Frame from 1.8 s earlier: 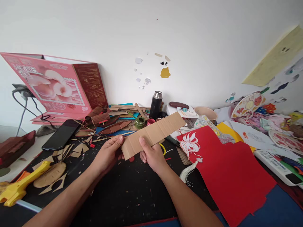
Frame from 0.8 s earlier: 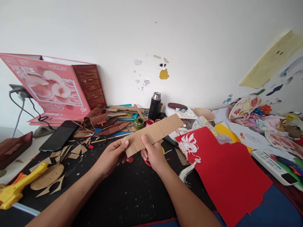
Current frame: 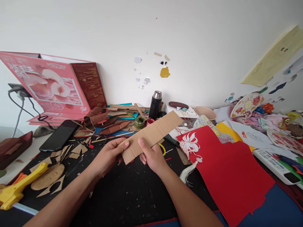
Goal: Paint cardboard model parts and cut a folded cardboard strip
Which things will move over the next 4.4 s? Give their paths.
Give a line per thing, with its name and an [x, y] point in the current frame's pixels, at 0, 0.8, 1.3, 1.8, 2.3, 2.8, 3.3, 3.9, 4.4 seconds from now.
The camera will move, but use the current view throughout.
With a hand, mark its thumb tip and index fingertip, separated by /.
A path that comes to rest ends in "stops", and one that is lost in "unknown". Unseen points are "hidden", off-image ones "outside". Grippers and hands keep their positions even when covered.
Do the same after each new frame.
brown cardboard strip: [151, 136] [149, 136] [144, 136] [145, 135] [145, 134] [148, 134] [145, 135] [145, 131] [123, 160]
left hand: [132, 142]/[130, 148] [132, 150]/[133, 155] [136, 163]/[137, 161] [140, 159]/[142, 158] [142, 164]/[142, 160] [133, 151]/[135, 149] [126, 141]/[125, 141] [125, 138]/[121, 141] [111, 126]/[111, 130]
right hand: [138, 138]/[142, 148] [136, 141]/[141, 153] [132, 146]/[136, 157] [134, 143]/[138, 156] [133, 145]/[134, 155] [139, 139]/[141, 151] [144, 134]/[145, 155] [144, 134]/[147, 153] [125, 155]/[124, 159]

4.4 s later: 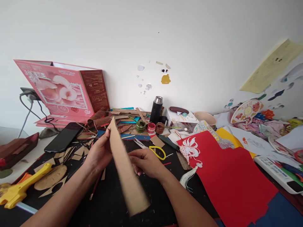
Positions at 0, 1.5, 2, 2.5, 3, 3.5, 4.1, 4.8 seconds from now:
brown cardboard strip: [124, 163] [134, 176] [133, 174] [133, 174] [133, 175] [132, 176] [134, 176] [131, 173]
left hand: [115, 129]/[114, 133] [140, 146]/[139, 149] [137, 143]/[135, 147] [137, 144]/[135, 148] [138, 145]/[137, 145] [138, 145]/[136, 146] [139, 148]/[137, 146] [131, 140]/[129, 144]
right hand: [126, 157]/[125, 162] [140, 142]/[135, 154] [140, 143]/[135, 153] [139, 142]/[134, 154] [141, 141]/[131, 149] [140, 141]/[132, 151] [136, 144]/[136, 156] [133, 148]/[132, 159]

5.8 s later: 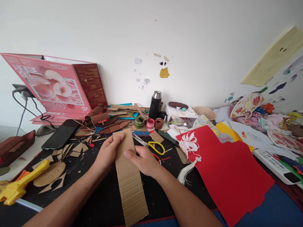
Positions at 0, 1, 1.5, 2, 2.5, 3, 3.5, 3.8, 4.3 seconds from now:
brown cardboard strip: [128, 170] [127, 169] [140, 167] [133, 149] [137, 126] [141, 134] [137, 134] [135, 136] [135, 134]
left hand: [128, 134]/[126, 137] [118, 132]/[125, 134] [111, 137]/[123, 125] [124, 147]/[123, 143] [127, 144]/[128, 140] [132, 146]/[134, 139] [136, 146]/[136, 140] [132, 147]/[133, 143] [133, 143]/[134, 136]
right hand: [123, 152]/[128, 159] [124, 150]/[128, 158] [135, 139]/[131, 150] unknown

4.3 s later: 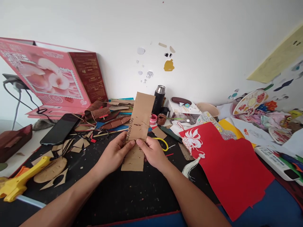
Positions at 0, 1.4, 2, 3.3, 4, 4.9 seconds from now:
brown cardboard strip: [139, 131] [145, 129] [137, 134] [136, 136] [137, 138] [136, 140]
left hand: [138, 140]/[138, 132] [142, 154]/[145, 134] [137, 142]/[139, 137] [141, 141]/[140, 135] [138, 137]/[140, 136] [137, 138]/[138, 134]
right hand: [136, 139]/[133, 142] [141, 136]/[138, 140] [134, 141]/[132, 143] stops

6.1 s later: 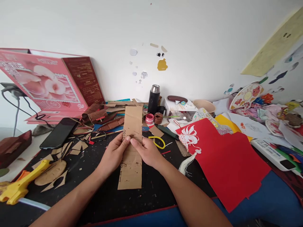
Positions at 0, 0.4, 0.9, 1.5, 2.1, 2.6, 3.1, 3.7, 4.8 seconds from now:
brown cardboard strip: [132, 144] [130, 148] [131, 149] [129, 151] [137, 142] [132, 133] [137, 130] [136, 127] [136, 116]
left hand: [132, 136]/[135, 134] [133, 138]/[135, 136] [134, 139]/[134, 136] [132, 138]/[134, 133] [138, 143]/[140, 138] [133, 139]/[133, 130] [135, 141]/[137, 135] [137, 137]/[137, 133] [134, 137]/[134, 141]
right hand: [130, 139]/[124, 139] [131, 138]/[124, 142] [131, 138]/[125, 143] [131, 139]/[126, 145] [140, 130]/[136, 137] [131, 138]/[126, 140] [135, 135]/[133, 143] [133, 136]/[129, 137] [132, 137]/[130, 143]

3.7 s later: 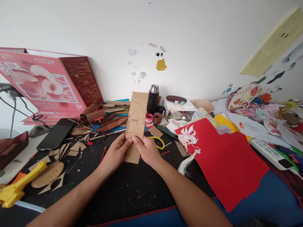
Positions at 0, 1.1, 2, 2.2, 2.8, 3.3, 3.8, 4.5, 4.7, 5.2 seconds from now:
brown cardboard strip: [136, 127] [136, 116] [128, 111] [128, 111] [129, 119] [130, 118] [129, 124] [131, 128] [130, 128] [130, 132]
left hand: [136, 137]/[136, 134] [133, 137]/[133, 141] [134, 138]/[132, 140] [131, 138]/[130, 142] [133, 140]/[130, 145] [132, 137]/[132, 139] [134, 140]/[135, 137] [132, 138]/[133, 133] [132, 138]/[134, 131] [132, 139]/[134, 134]
right hand: [133, 136]/[129, 137] [132, 137]/[130, 143] unknown

